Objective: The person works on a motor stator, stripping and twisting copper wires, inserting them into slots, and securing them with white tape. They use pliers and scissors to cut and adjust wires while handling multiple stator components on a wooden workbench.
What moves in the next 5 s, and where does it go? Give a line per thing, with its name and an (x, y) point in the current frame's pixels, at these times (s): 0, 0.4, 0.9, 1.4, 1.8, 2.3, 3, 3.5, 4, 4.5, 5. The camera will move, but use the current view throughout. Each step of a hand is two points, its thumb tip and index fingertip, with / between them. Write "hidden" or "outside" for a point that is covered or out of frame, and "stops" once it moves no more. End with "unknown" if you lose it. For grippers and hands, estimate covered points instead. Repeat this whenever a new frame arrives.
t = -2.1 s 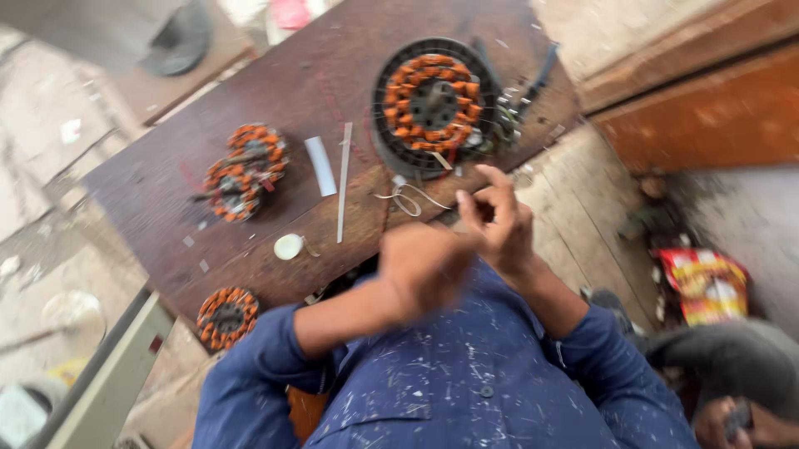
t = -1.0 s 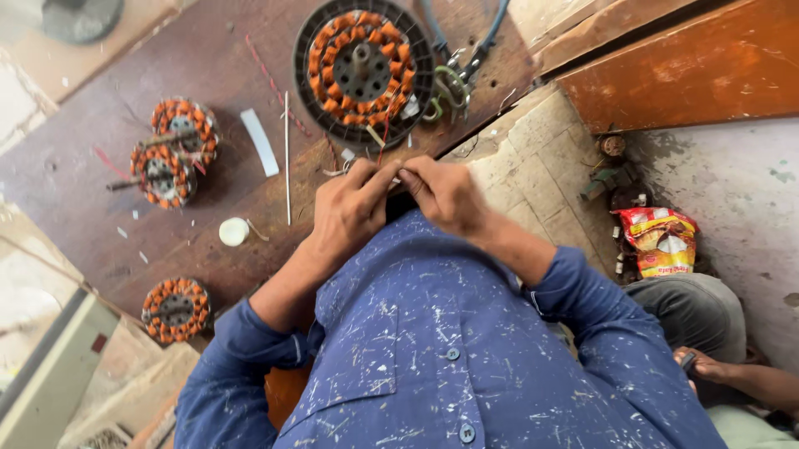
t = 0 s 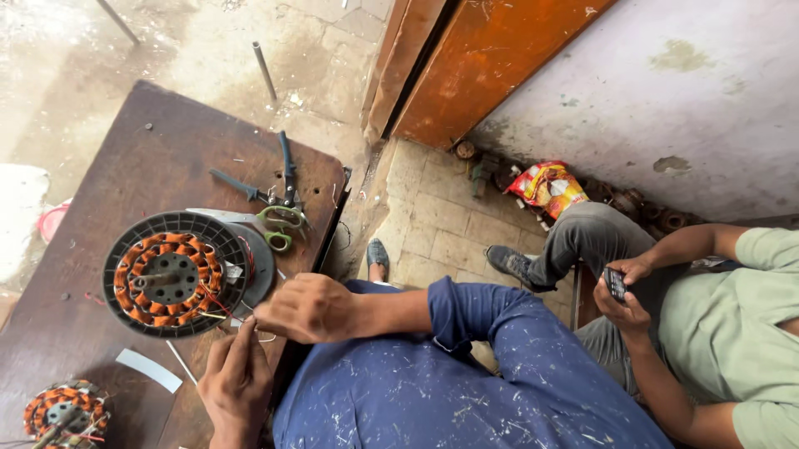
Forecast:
thin black wire: (250, 308) (249, 309) (258, 317) (266, 324) hidden hidden hidden hidden (254, 325) stops
left hand: (252, 341)/(249, 321) (251, 342)/(249, 321) (247, 341)/(238, 322) (256, 335)/(251, 323) (247, 332)/(243, 316) (241, 321)/(239, 315) (228, 348)/(198, 345) (250, 352)/(243, 336) (248, 348)/(244, 329) stops
right hand: (265, 328)/(264, 315) (265, 331)/(265, 322) (259, 328)/(255, 319) (274, 318)/(269, 312) (264, 323)/(254, 314) (255, 324)/(256, 315) (256, 345)/(241, 322) (262, 335)/(257, 326) (259, 327)/(259, 326) (258, 331)/(256, 323) (258, 330)/(255, 316)

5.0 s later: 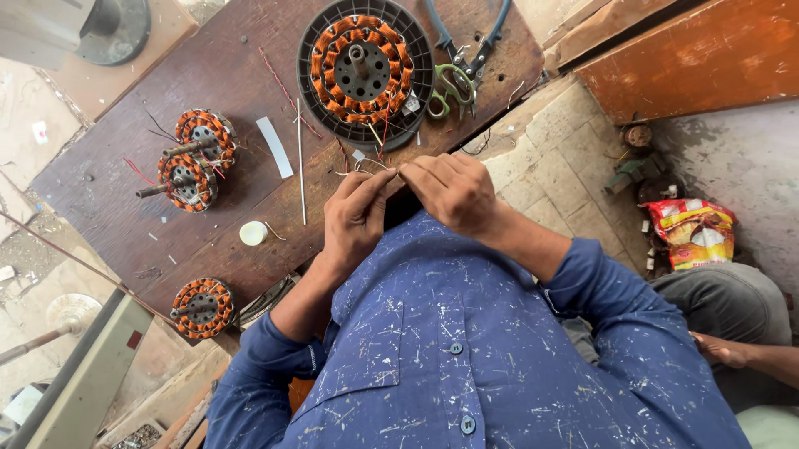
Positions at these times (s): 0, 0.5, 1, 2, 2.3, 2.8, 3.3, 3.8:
thin black wire: (398, 171) (395, 172) (329, 190) (325, 171) (326, 156) (318, 167) hidden hidden
left hand: (384, 188)/(392, 169) (381, 199)/(387, 175) (271, 203)/(277, 205) (257, 170)/(270, 164) (253, 171)/(254, 152) (247, 188)/(257, 178) (224, 142)/(239, 157) (263, 50)/(243, 57)
right hand: (403, 179)/(407, 164) (400, 174)/(404, 166) (392, 179)/(393, 178) (397, 159)/(394, 165) (392, 162)/(393, 142) (386, 153)/(387, 153) (418, 145)/(402, 149) (448, 192)/(443, 190)

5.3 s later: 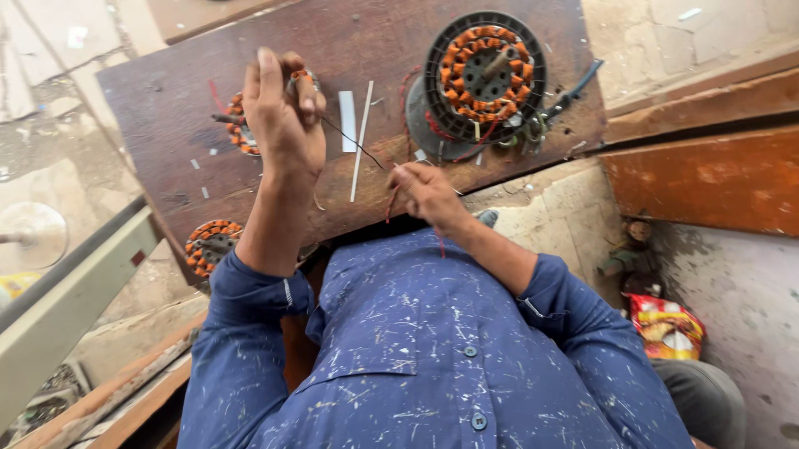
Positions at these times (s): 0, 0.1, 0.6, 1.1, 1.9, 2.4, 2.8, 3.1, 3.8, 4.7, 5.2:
thin black wire: (350, 140) (340, 138) (540, 306) (523, 314) (471, 135) (472, 134) (471, 133) (472, 135) (468, 143) hidden hidden
short wavy red wire: (431, 218) (426, 209) (362, 129) stops
left hand: (270, 62)/(291, 71) (269, 78)/(289, 84) (352, 417)/(373, 426) (509, 441)/(525, 440) (459, 151)/(467, 132) (453, 147)/(468, 130) (447, 148)/(466, 129) (448, 147)/(465, 130) (455, 150)/(468, 133) (450, 144)/(463, 137) (451, 151)/(462, 142)
right hand: (400, 170)/(392, 187) (398, 156)/(390, 171) (379, 180)/(376, 164) (460, 138)/(485, 103) (471, 143)/(477, 136) (474, 139)/(481, 131) (471, 139)/(475, 135) (472, 140)/(478, 136) (480, 141)/(470, 150) (468, 152)/(474, 143) (469, 159)/(473, 150)

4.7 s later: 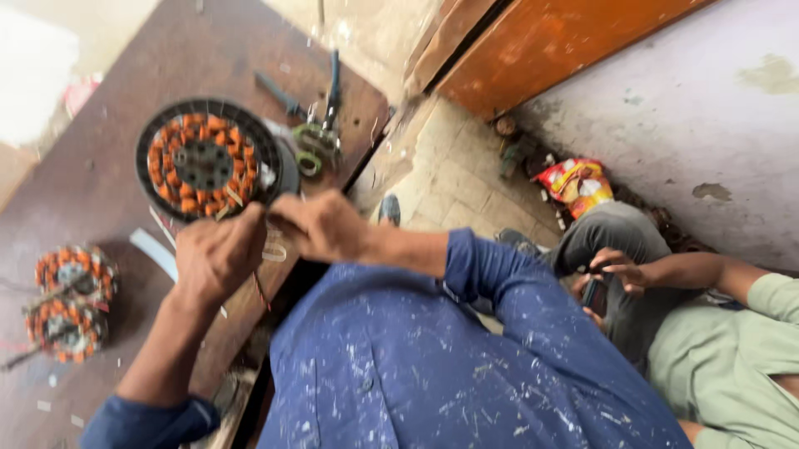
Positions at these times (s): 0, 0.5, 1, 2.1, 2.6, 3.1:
left hand: (258, 222)/(261, 212) (263, 227)/(263, 216) (263, 234)/(237, 219) (245, 245)/(242, 225) (249, 251)/(244, 230) (117, 283)/(125, 275)
right hand: (275, 220)/(272, 212) (282, 224)/(278, 215) (263, 208)/(266, 177) (257, 239)/(258, 222) (261, 239)/(258, 227) (256, 214)/(258, 218)

